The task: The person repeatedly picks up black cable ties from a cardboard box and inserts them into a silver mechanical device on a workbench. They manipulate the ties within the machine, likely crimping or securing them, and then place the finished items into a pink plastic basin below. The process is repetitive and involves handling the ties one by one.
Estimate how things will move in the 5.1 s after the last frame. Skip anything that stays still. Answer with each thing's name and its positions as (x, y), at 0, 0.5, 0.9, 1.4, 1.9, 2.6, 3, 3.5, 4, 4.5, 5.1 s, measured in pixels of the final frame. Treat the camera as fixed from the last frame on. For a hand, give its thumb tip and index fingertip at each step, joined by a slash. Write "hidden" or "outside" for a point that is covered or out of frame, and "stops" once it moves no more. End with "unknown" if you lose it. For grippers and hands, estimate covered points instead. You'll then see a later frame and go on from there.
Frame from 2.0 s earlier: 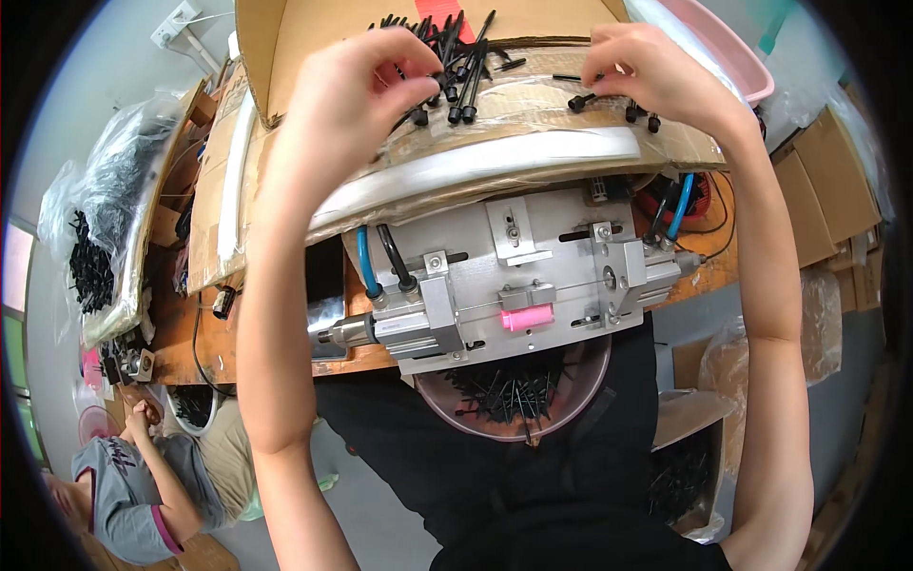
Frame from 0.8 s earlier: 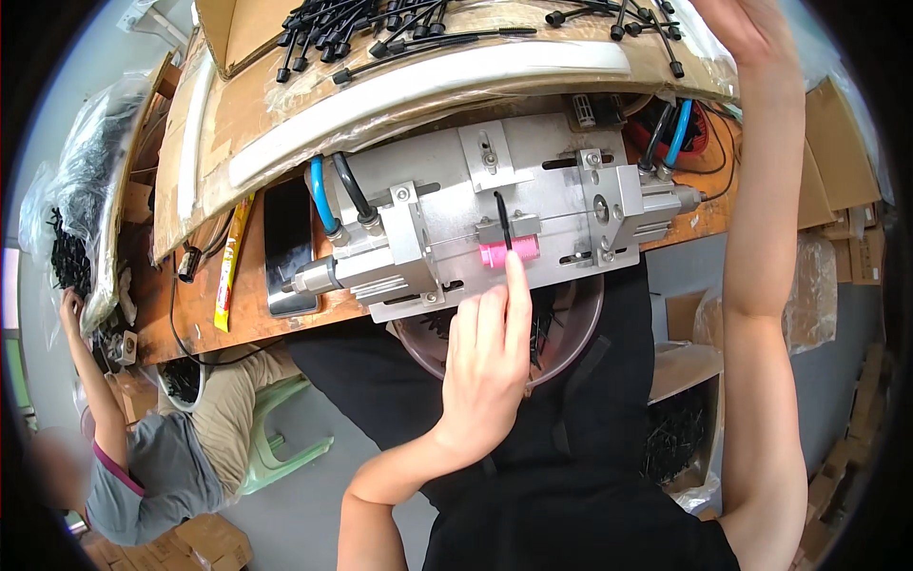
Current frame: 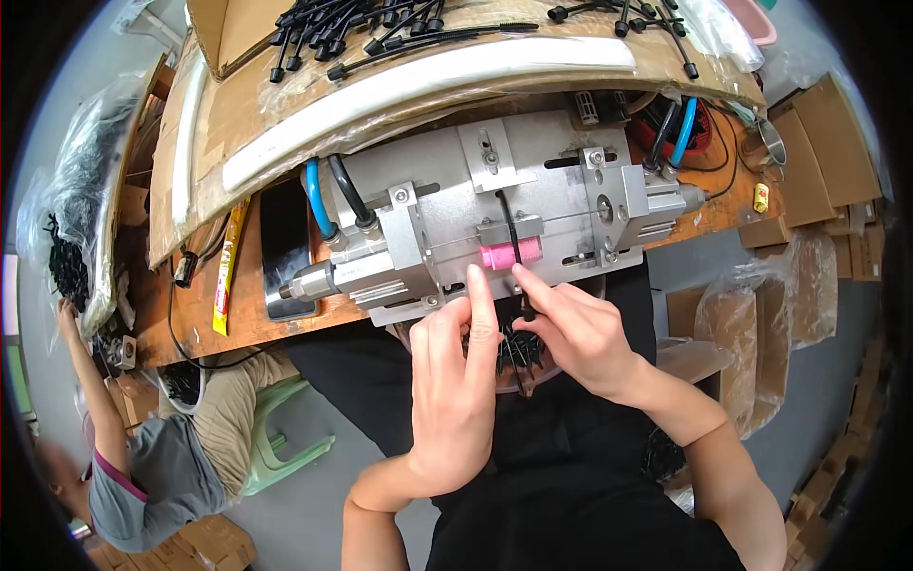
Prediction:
black cable tie: (515, 248) (514, 248) (515, 248) (520, 299) hidden hidden hidden hidden hidden hidden hidden
black cable tie: (431, 40) (431, 40) (431, 40) (420, 45) (468, 109) (512, 240) hidden hidden hidden hidden hidden
black cable tie: hidden hidden hidden hidden hidden (606, 230) (513, 246) hidden hidden hidden hidden
black cable tie: hidden hidden hidden hidden (443, 35) (443, 35) (443, 35) (434, 40) (369, 83) (451, 240) (513, 240)
black cable tie: hidden hidden hidden hidden hidden hidden hidden hidden hidden (545, 240) (607, 253)
left hand: (474, 348)/(480, 268) (466, 343)/(470, 268) (474, 344)/(477, 271) (340, 96)/(361, 81) (411, 239)/(446, 134) (506, 325)/(506, 251) (481, 346)/(468, 278) (352, 66)/(363, 58) (378, 205)/(373, 89) (473, 325)/(461, 248) (511, 318)/(516, 244)
right hand: (528, 322)/(523, 262) (521, 316)/(515, 255) (523, 313)/(516, 256) (511, 58)/(505, 30) outside (583, 281)/(608, 218) (513, 318)/(515, 256) outside outside (547, 308)/(543, 255) (590, 320)/(601, 265)

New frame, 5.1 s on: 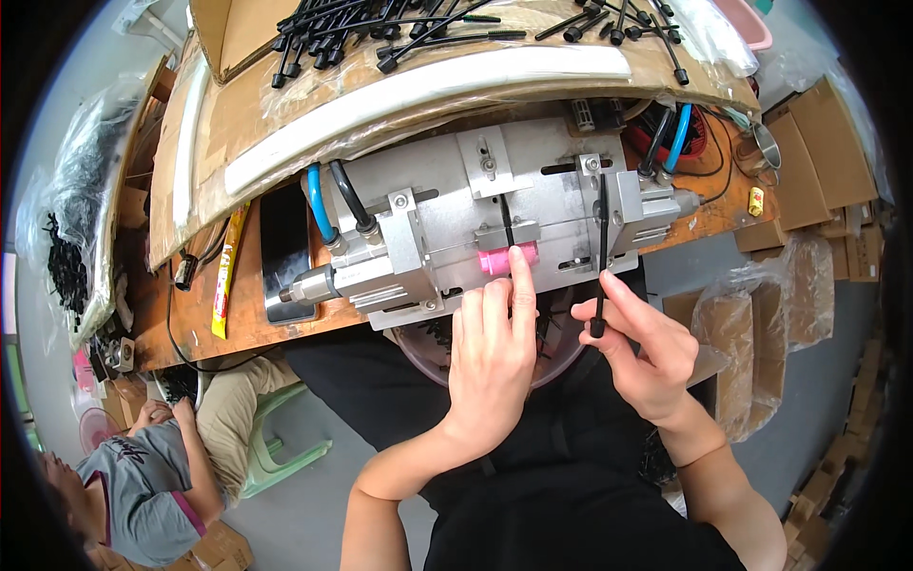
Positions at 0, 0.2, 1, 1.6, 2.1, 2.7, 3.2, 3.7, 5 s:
black cable tie: (603, 257) (575, 262) hidden hidden hidden hidden hidden hidden hidden
left hand: (509, 321)/(513, 248) (511, 324)/(515, 251) (467, 344)/(460, 275) (492, 358)/(497, 339) (486, 319)/(487, 301) (522, 299)/(528, 275) (743, 152)/(734, 139) (811, 116)/(803, 107) (787, 144)/(759, 142)
right hand: (587, 323)/(598, 268) (567, 329)/(574, 273) (519, 349)/(511, 324) (507, 351)/(508, 332) (542, 364)/(549, 349) (724, 296)/(710, 289) (644, 233)/(642, 219) (688, 212)/(688, 202) (693, 223)/(693, 215)

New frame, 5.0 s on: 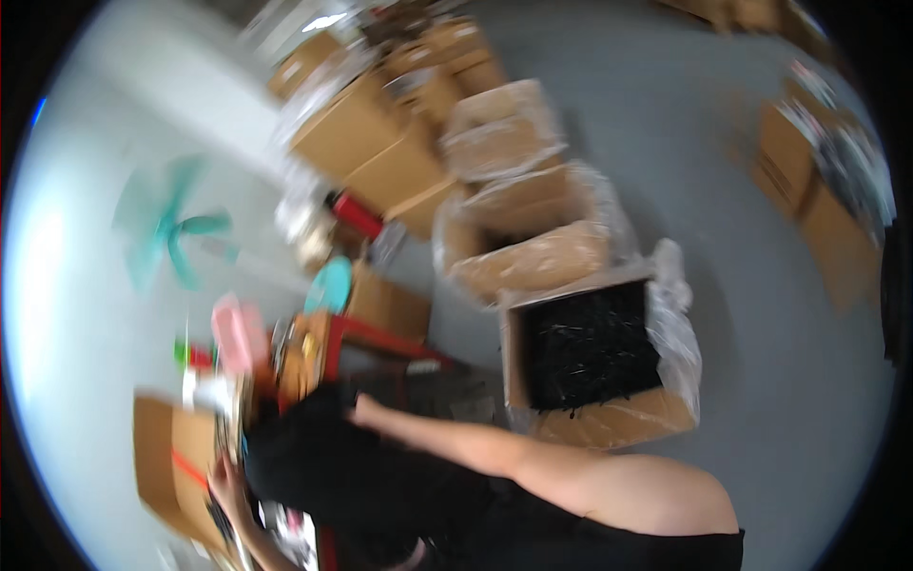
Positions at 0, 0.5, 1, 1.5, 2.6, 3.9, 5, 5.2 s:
left hand: (226, 451)/(236, 454) (314, 542)/(304, 529) (366, 551)/(356, 541) (417, 518)/(400, 504) (365, 556)/(351, 543) (240, 491)/(237, 488) (283, 556)/(257, 546) (283, 559)/(259, 548)
right hand: (341, 411)/(342, 405) (384, 434)/(385, 431) (359, 457)/(361, 452) (341, 447)/(341, 442) (230, 510)/(228, 508) (238, 459)/(235, 460) (240, 528)/(235, 529) (242, 529)/(235, 531)

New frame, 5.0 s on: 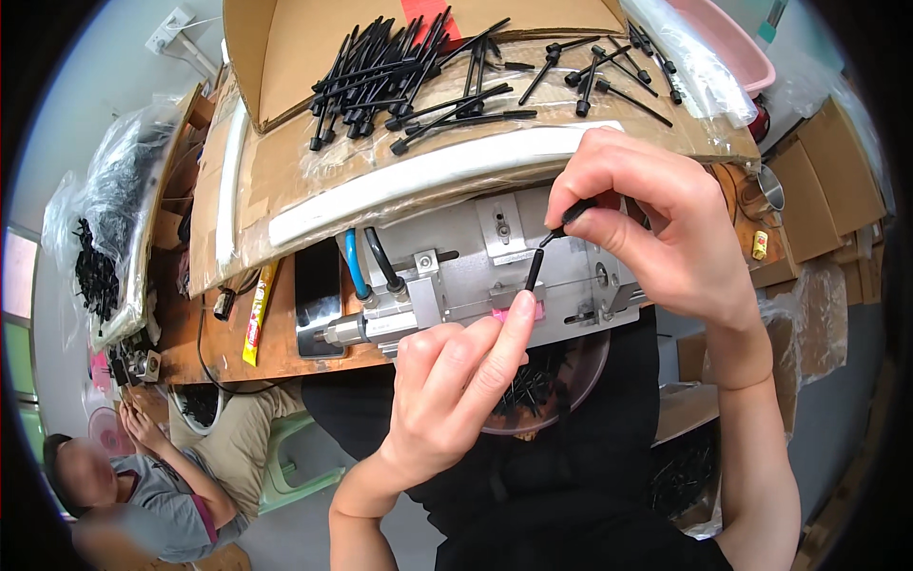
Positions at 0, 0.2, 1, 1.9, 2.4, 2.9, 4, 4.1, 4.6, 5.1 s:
black cable tie: (531, 283) (529, 292) (535, 398) (523, 298) hidden hidden hidden hidden hidden hidden
short black plastic tip: (572, 214) (573, 226) (544, 347) (683, 226) (641, 249) hidden (758, 331) (743, 311) (715, 286) (704, 285)
black cable tie: (464, 121) (464, 121) (464, 121) (464, 121) hidden hidden (498, 319) (515, 307) (519, 295) (519, 298)
left hand: (506, 345)/(529, 300) (503, 352)/(524, 310) (543, 451)/(537, 370) (527, 366)/(527, 307) (415, 138)/(425, 134) (379, 134)/(388, 127) (504, 384)/(507, 329) (519, 379)/(521, 322) (516, 366)/(520, 303) (519, 356)/(531, 282)
right hand: (571, 226)/(567, 216) (571, 234)/(566, 225) (547, 349)/(540, 338) (667, 236)/(664, 215) (625, 263)/(625, 237) (719, 399)/(722, 369) (752, 334)/(753, 313) (737, 316)/(737, 294) (709, 291)/(709, 270) (695, 287)/(696, 271)

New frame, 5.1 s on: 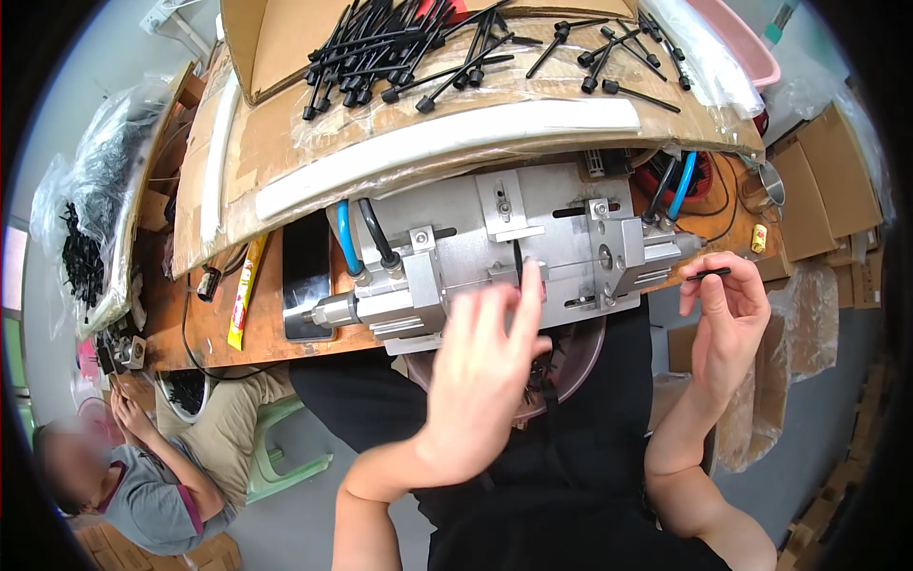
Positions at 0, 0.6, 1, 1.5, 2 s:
short black plastic tip: (712, 273) (669, 188) (633, 137) (585, 83) (561, 185)
black cable tie: (642, 97) (642, 97) (533, 90) (512, 115) (549, 261)
left hand: (519, 340)/(535, 262) (507, 61)/(522, 51) (519, 102)/(511, 86) (553, 135)/(511, 112) (525, 332)/(546, 275)
right hand: (703, 275)/(704, 258) (698, 171)/(699, 158) (576, 64)/(575, 47) (592, 84)/(591, 69) (569, 180)/(540, 174)

